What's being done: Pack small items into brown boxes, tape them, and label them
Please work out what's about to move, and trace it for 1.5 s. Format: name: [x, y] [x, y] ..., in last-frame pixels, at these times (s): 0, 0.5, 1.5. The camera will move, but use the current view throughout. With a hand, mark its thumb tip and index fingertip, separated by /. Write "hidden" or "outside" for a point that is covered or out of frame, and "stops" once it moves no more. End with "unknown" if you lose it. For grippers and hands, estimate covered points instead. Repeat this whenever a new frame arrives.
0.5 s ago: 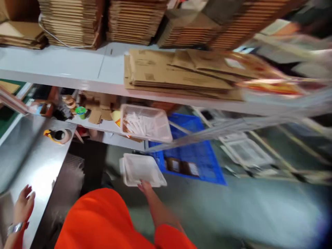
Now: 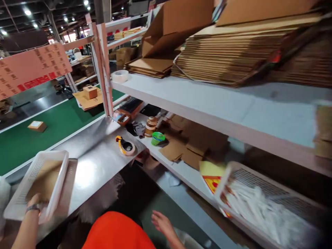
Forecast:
white plastic basket: [62, 180] [49, 186] [49, 186]
brown cardboard box: hidden [33, 172] [90, 168]
right hand: [153, 214]/[154, 213] [114, 181]/[116, 180] [98, 163]/[94, 160]

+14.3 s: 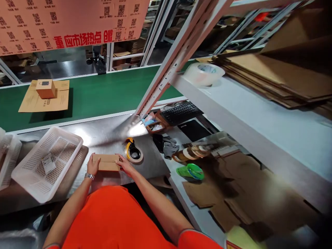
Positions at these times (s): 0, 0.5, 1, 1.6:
yellow tape dispenser: [134, 152] [134, 153] [115, 161] [113, 163]
left hand: [100, 156]/[96, 153] [98, 156]/[98, 155] [103, 153]/[106, 154] [101, 148]/[102, 156]
right hand: [115, 161]/[114, 156] [127, 156]/[130, 147] [120, 154]/[117, 154] [118, 159]/[116, 158]

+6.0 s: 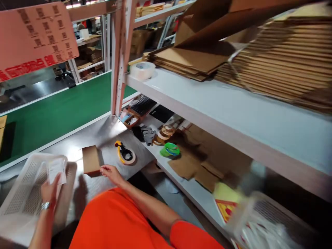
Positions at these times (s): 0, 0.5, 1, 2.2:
white shipping label: [57, 171] [90, 162] [88, 165] [90, 166]
left hand: [59, 174]/[60, 177] [91, 164]/[92, 164] [91, 165]/[91, 165] [93, 169]/[89, 165]
right hand: [99, 168]/[99, 170] [97, 173]/[97, 177] [95, 175]/[96, 178] [93, 173]/[94, 176]

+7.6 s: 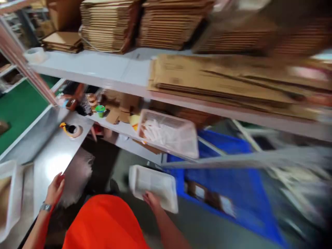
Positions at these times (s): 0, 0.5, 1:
white plastic basket: [9, 197] outside [3, 197]
flat brown cardboard box: [4, 197] outside outside

